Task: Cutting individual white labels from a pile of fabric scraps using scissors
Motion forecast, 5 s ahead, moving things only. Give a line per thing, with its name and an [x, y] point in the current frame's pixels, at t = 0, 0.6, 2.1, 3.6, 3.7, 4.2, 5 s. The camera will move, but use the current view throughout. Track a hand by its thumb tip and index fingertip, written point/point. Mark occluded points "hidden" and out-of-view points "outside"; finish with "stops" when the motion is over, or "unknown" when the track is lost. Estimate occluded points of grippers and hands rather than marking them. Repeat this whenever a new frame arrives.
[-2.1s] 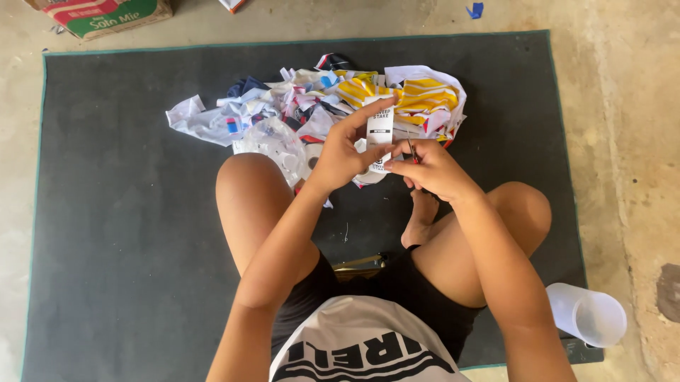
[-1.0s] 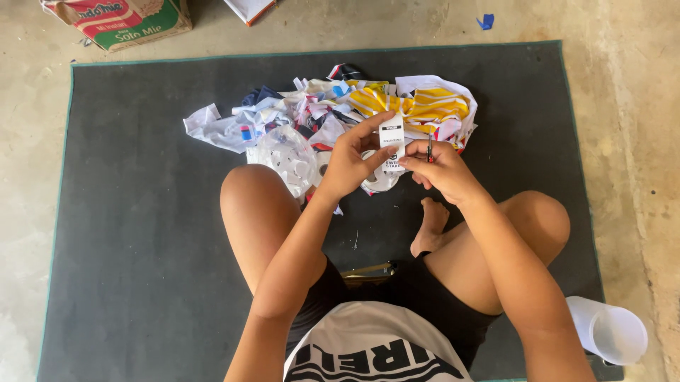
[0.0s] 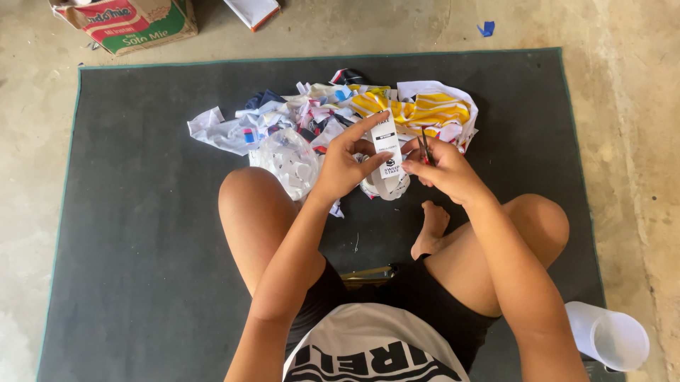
small thread snip scissors: [426, 147] [430, 129] [420, 143] [417, 153] stops
white printed label strip: [387, 143] [386, 145] [394, 152] [400, 161] stops
left hand: [388, 157]/[387, 114] [390, 160]/[389, 116] [394, 173]/[393, 117] [401, 179]/[407, 126] stops
right hand: [405, 166]/[403, 151] [430, 140]/[423, 124] [418, 146]/[429, 125] [417, 152]/[418, 137] [418, 152]/[418, 138] stops

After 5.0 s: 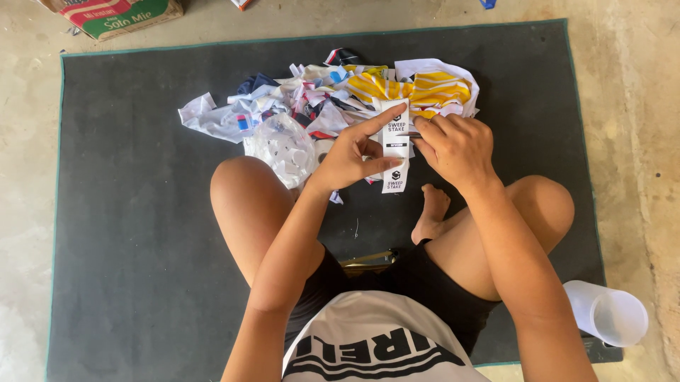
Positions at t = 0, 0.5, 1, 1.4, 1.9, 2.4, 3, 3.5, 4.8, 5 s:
small thread snip scissors: [412, 135] [412, 136] [412, 136] [409, 136] [409, 136] [409, 138] [407, 141] [407, 141] [449, 119] [433, 120]
white printed label strip: [395, 144] [396, 145] [396, 146] [398, 147] [394, 146] [398, 146] [399, 146] [399, 144] [395, 120] [403, 126]

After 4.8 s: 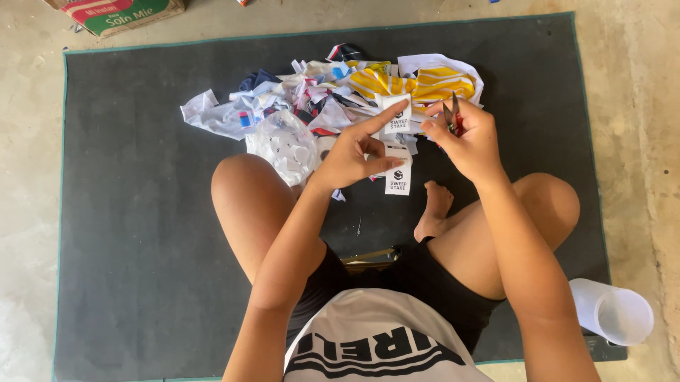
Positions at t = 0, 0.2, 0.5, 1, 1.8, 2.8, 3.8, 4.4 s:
small thread snip scissors: [453, 116] [436, 117] [463, 102] [461, 97] [445, 95] [400, 118] hidden [617, 92]
white printed label strip: [397, 117] [405, 123] [418, 111] [419, 114] [415, 97] [378, 123] [337, 124] [406, 72]
left hand: [401, 165]/[406, 101] [404, 171]/[412, 112] [355, 146]/[361, 102] [277, 143]/[276, 128] [377, 141]/[368, 79] [384, 125]/[377, 89] [267, 73]/[258, 41] [242, 73]/[238, 45]
right hand: [424, 126]/[426, 114] [413, 130]/[414, 127] [435, 102]/[439, 105] [434, 103]/[438, 105] [419, 105]/[426, 104] [383, 137]/[388, 136] [414, 172]/[418, 173] [589, 89]/[600, 85]

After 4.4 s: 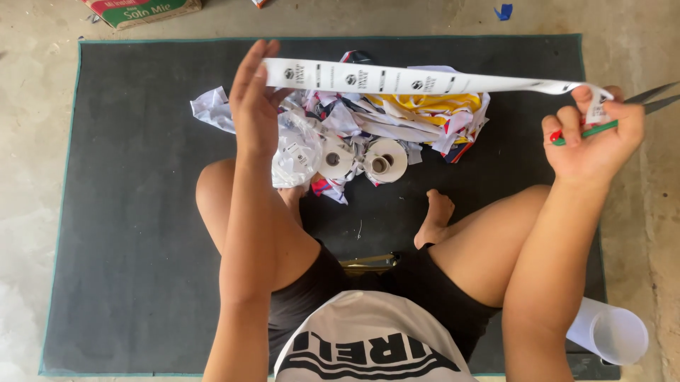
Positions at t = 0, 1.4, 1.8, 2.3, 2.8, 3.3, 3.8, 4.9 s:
small thread snip scissors: [629, 112] hidden [424, 135] [430, 183] [472, 120] [451, 119] [440, 119] [436, 126]
white printed label strip: [425, 81] [346, 104] [369, 135] [353, 136] [434, 137] [414, 151] [381, 131] [384, 131]
left hand: [264, 72]/[262, 44] [339, 109]/[342, 71] [378, 132]/[383, 98] [302, 74]/[281, 49] [420, 178]/[419, 118] [413, 164]/[420, 131] [388, 132]/[385, 94] [388, 131]/[383, 93]
right hand: [602, 108]/[612, 105] [392, 166]/[382, 167] [393, 148]/[392, 133] [409, 203]/[418, 204] [437, 116]/[431, 124] [425, 122]/[432, 136] [439, 129]/[435, 132] [429, 129]/[432, 108]

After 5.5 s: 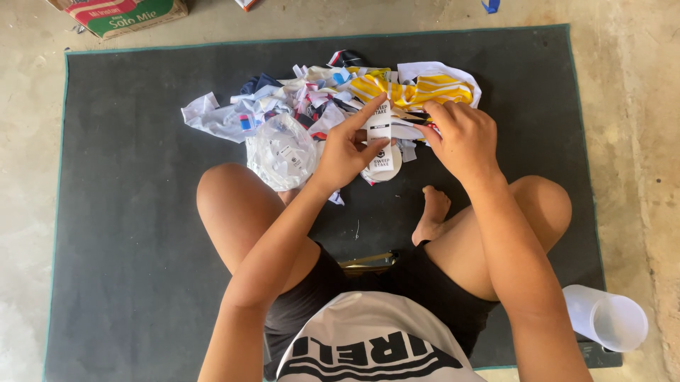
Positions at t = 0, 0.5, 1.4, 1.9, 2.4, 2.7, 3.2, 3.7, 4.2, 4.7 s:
small thread snip scissors: [423, 121] [410, 125] [409, 132] [408, 132] [408, 133] [407, 133] [406, 132] [406, 133] [407, 133] [401, 132]
left hand: [383, 144]/[382, 100] [390, 147]/[389, 100] [391, 156]/[391, 102] stops
right hand: [420, 125]/[426, 106] [411, 126]/[416, 113] [408, 127]/[403, 110] stops

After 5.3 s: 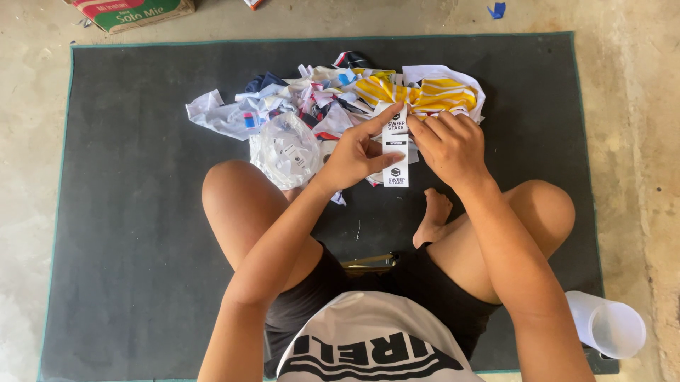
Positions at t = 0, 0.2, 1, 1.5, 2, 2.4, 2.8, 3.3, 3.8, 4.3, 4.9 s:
right hand: [416, 126]/[403, 112] [417, 127]/[403, 113] [418, 125]/[400, 114] [419, 126]/[402, 116] [418, 128]/[407, 114] [420, 127]/[405, 113] [422, 128]/[405, 116] [422, 129]/[400, 118] [422, 128]/[400, 116] [418, 128]/[408, 114] [420, 127]/[419, 116]

